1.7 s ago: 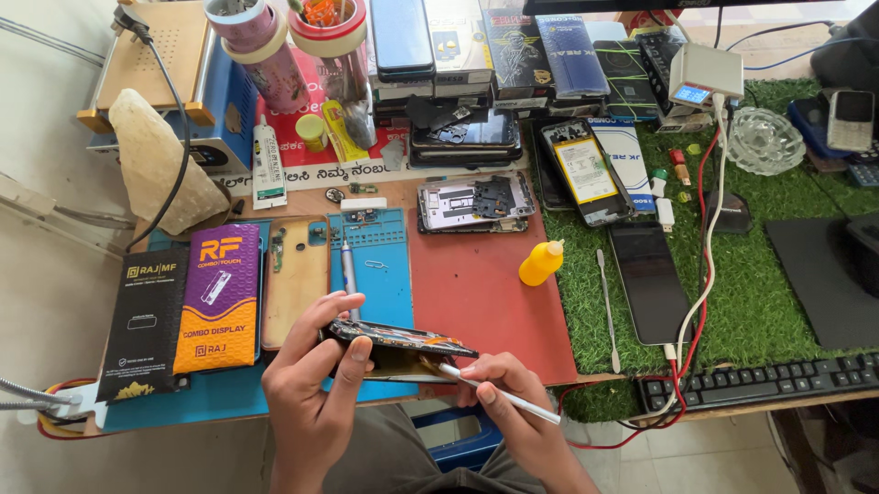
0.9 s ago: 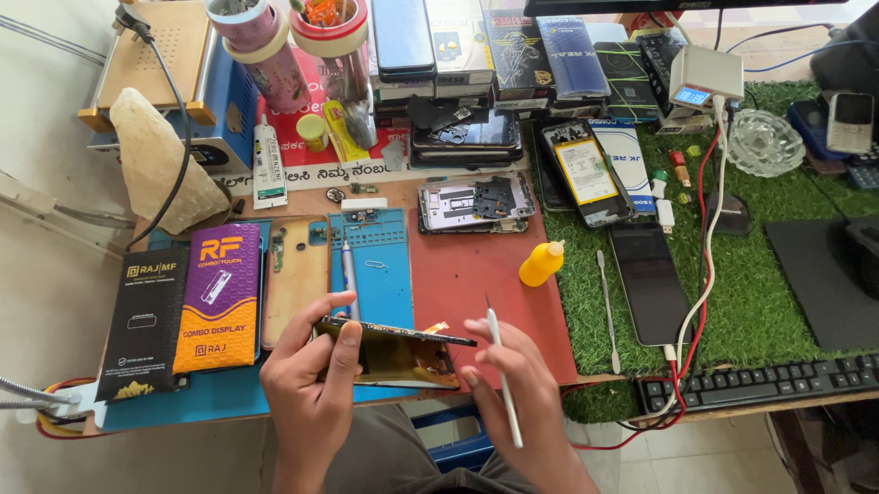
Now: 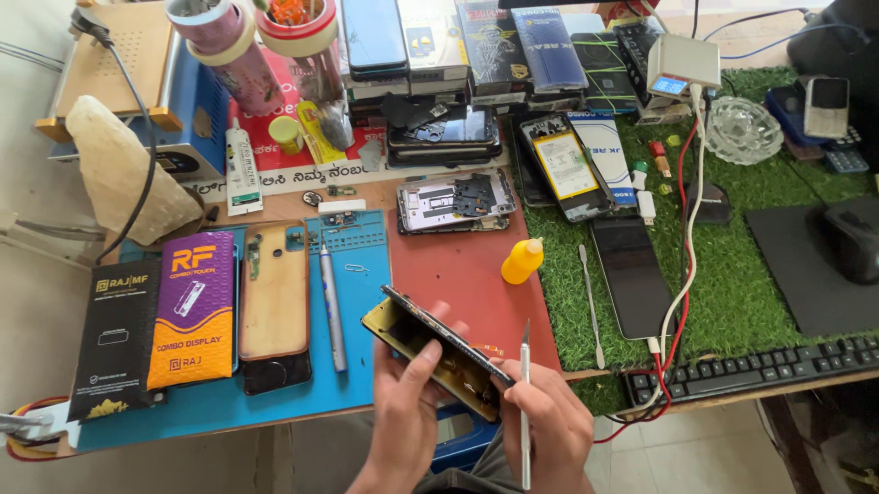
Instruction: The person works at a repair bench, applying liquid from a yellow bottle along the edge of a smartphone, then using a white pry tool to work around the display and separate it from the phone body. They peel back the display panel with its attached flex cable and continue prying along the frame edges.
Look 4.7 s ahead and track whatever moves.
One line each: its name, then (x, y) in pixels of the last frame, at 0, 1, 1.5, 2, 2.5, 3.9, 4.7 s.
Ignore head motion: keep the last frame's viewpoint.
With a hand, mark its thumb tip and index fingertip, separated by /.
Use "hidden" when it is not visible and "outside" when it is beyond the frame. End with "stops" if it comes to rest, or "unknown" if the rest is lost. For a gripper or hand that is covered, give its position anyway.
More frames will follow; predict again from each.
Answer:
yellow-backed phone display panel: (437, 365) (417, 379) (411, 382) (410, 379) (414, 378) (444, 395) (446, 392)
black and grey phone frame: (449, 338) (478, 327) (479, 332) (475, 343) (470, 349) (531, 410) (527, 402)
silver-white craft knife pry tool: (526, 405) (572, 402) (576, 403) (556, 396) (548, 400) (590, 398) (576, 411)
left hand: (429, 353)/(412, 316) (400, 373)/(406, 343) (392, 380)/(399, 342) (387, 380)/(394, 334) (390, 379)/(394, 328) (468, 427)/(445, 348) (474, 415)/(425, 333)
right hand: (504, 380)/(517, 385) (530, 386)/(556, 382) (534, 394)/(558, 384) (524, 395)/(539, 382) (521, 395)/(534, 381) (540, 395)/(588, 373) (530, 392)/(574, 383)

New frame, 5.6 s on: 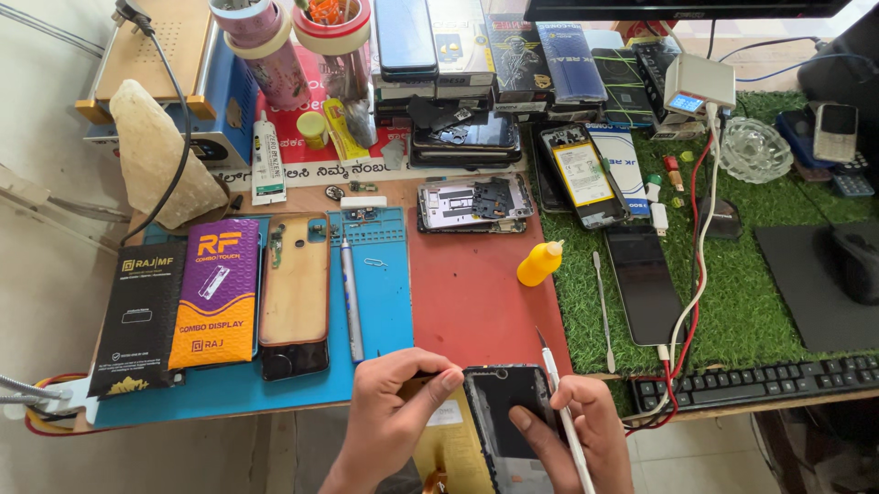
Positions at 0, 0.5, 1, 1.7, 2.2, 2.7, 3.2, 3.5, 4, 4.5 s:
yellow-backed phone display panel: (442, 439) (444, 451) (444, 453) (439, 442) (440, 440) (444, 410) (453, 367) (455, 346) (458, 360) (457, 328)
black and grey phone frame: (514, 436) (513, 438) (508, 436) (512, 434) (489, 428) (479, 388) (494, 362) (494, 355) (480, 364) (501, 317)
silver-white craft knife pry tool: (564, 416) (575, 419) (558, 409) (567, 417) (537, 426) (520, 417) (536, 407) (581, 394) (508, 417) (522, 387)
left hand: (456, 374)/(450, 375) (454, 397)/(451, 394) (447, 394)/(448, 388) (451, 372)/(442, 374) (439, 363)/(429, 364) (435, 353)/(422, 347) (444, 354)/(444, 330) (450, 337)/(450, 313) (450, 328)/(446, 306) (464, 322)/(459, 307)
right hand: (520, 419)/(554, 396) (529, 428)/(557, 397) (520, 424)/(542, 389) (521, 416)/(555, 396) (496, 413)/(530, 403) (479, 399)/(516, 415) (495, 364)/(512, 360) (564, 398)/(578, 366) (497, 471)/(501, 432) (495, 370)/(509, 355)

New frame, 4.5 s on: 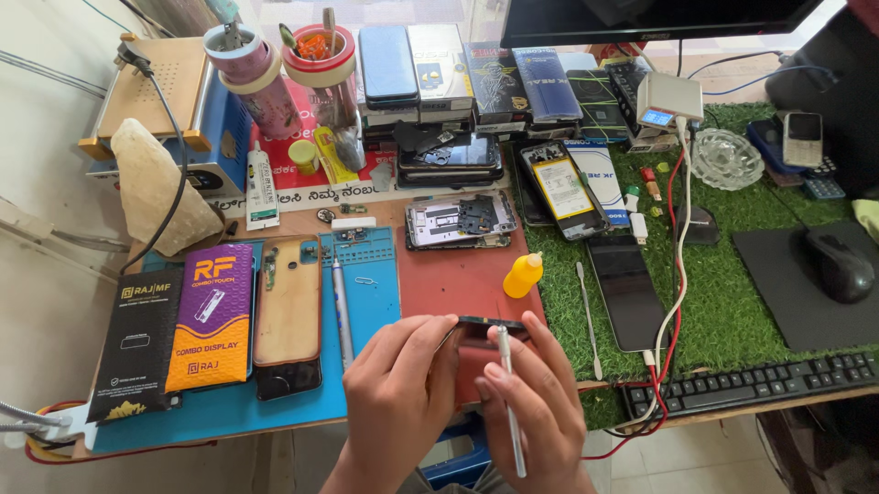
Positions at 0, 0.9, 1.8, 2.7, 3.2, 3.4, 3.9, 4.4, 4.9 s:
yellow-backed phone display panel: (445, 340) (435, 329) (436, 328) (437, 327) (432, 327) (431, 327) (437, 328) (450, 331) (450, 336)
silver-white craft knife pry tool: (511, 395) (519, 376) (510, 380) (511, 389) (506, 387) (505, 387) (542, 384) (519, 345) (513, 356)
left hand: (452, 334)/(447, 320) (454, 316)/(444, 303) (454, 316)/(446, 304) (453, 316)/(445, 304) (450, 315)/(442, 303) (449, 314)/(441, 300) (452, 319)/(448, 303) (454, 329)/(452, 315) (454, 334)/(450, 316)
right hand: (484, 380)/(496, 365) (505, 363)/(513, 350) (494, 372)/(506, 356) (499, 379)/(512, 369) (496, 377)/(506, 365) (494, 379)/(504, 368) (510, 399)/(522, 376) (479, 334)/(513, 330) (478, 341)/(508, 344)

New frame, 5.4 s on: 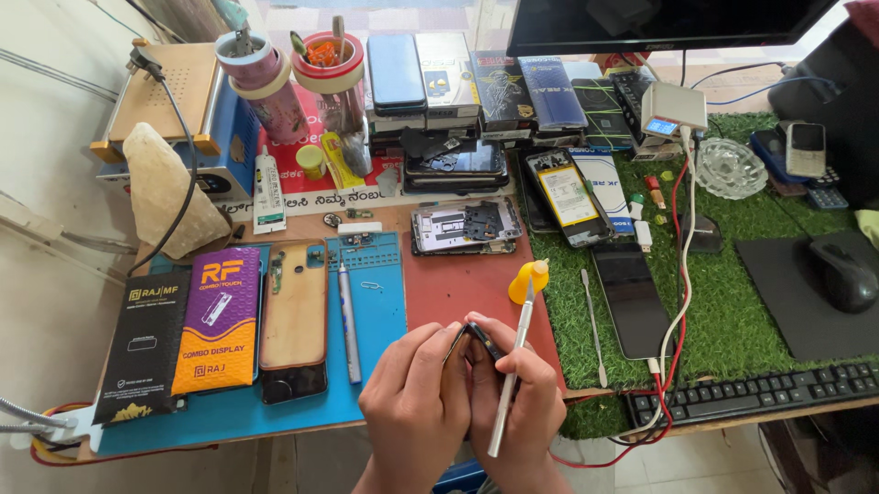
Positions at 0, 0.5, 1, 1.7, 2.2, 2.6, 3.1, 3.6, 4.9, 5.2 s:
yellow-backed phone display panel: (456, 343) (457, 343) (456, 342) (456, 336) (458, 336) (451, 350) (432, 338) (423, 394) stops
black and grey phone frame: (489, 346) (489, 345) (489, 345) (494, 341) (496, 344) (502, 343) (489, 329) (504, 373) (506, 371) (494, 361)
silver-white craft knife pry tool: (512, 368) (514, 371) (514, 371) (519, 368) (524, 370) (535, 349) (519, 340) (556, 364) (556, 355) (555, 343)
left hand: (453, 344)/(450, 326) (457, 346)/(451, 328) (454, 343)/(448, 326) (456, 340)/(448, 322) (458, 339)/(449, 324) (464, 337)/(444, 322) (453, 334)/(445, 321) (449, 392)/(452, 378) (449, 389)/(451, 382) (446, 383)/(449, 368)
right hand: (477, 352)/(508, 357) (479, 352)/(509, 357) (479, 352)/(508, 358) (486, 350)/(513, 355) (489, 353)/(518, 359) (488, 349)/(527, 334) (476, 340)/(495, 330) (514, 375)/(520, 359) (514, 372)/(518, 354) (505, 363)/(513, 337)

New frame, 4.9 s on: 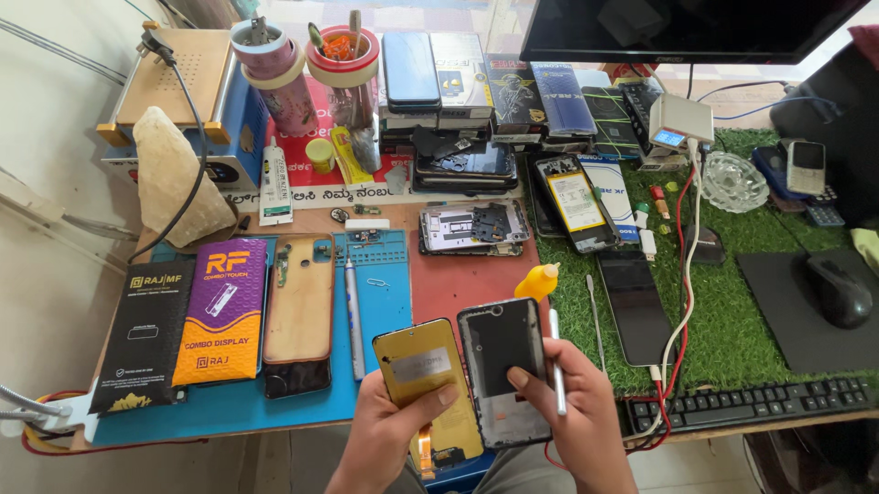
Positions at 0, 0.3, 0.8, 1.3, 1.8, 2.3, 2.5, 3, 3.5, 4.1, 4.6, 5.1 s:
black and grey phone frame: (507, 373) (495, 363) (485, 349) (494, 357) (495, 358) (495, 359) (497, 356) (487, 351) (487, 349) (491, 350) (483, 345) (485, 345)
silver-white craft knife pry tool: (558, 360) (557, 347) (528, 435) (508, 415) (512, 416) (508, 414) (503, 413) (512, 419) (498, 415) (494, 409) (499, 415) (497, 418)
left hand: (450, 389)/(452, 383) (446, 384)/(450, 369) (442, 371)/(442, 357) (448, 376)/(450, 357) (449, 377)/(450, 358) (449, 378)/(452, 359) (451, 380)/(454, 361) (441, 371)/(444, 353) (441, 371)/(444, 352) (446, 375)/(448, 355) (438, 369)/(441, 350) (440, 369)/(442, 352)
right hand: (515, 375)/(519, 357) (506, 365)/(515, 340) (524, 427)/(527, 403) (493, 405)/(500, 387) (496, 407)/(501, 389) (491, 404)/(497, 388) (488, 403)/(493, 386) (494, 409)/(498, 392) (483, 408)/(487, 387) (479, 402)/(483, 384) (483, 408)/(486, 389) (483, 410)/(486, 391)

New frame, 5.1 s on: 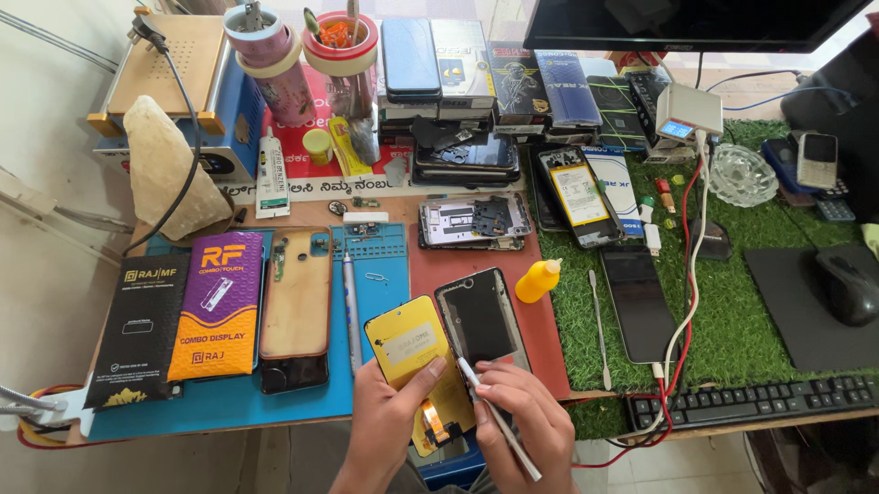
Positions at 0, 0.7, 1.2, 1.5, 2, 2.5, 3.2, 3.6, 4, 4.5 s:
yellow-backed phone display panel: (419, 376) (419, 377) (416, 374) (416, 375) (419, 377) (428, 380) (430, 355) stops
silver-white craft knife pry tool: (496, 414) (492, 407) (496, 414) (492, 412) (493, 404) (496, 396) (482, 341) (483, 338) (505, 351) (490, 366)
left hand: (440, 365)/(441, 347) (438, 365)/(440, 348) (436, 362)/(437, 345) (436, 362)/(437, 345) (439, 366)/(443, 347) (449, 371)/(453, 352) (449, 341)/(448, 321) stops
right hand: (482, 406)/(485, 388) (479, 401)/(481, 383) (482, 408)/(482, 391) (478, 403)/(480, 387) (477, 399)/(481, 381) (480, 390)/(483, 371) (466, 339)/(469, 324) (466, 338)/(468, 315) (494, 346)/(487, 324) (481, 355)/(482, 343)

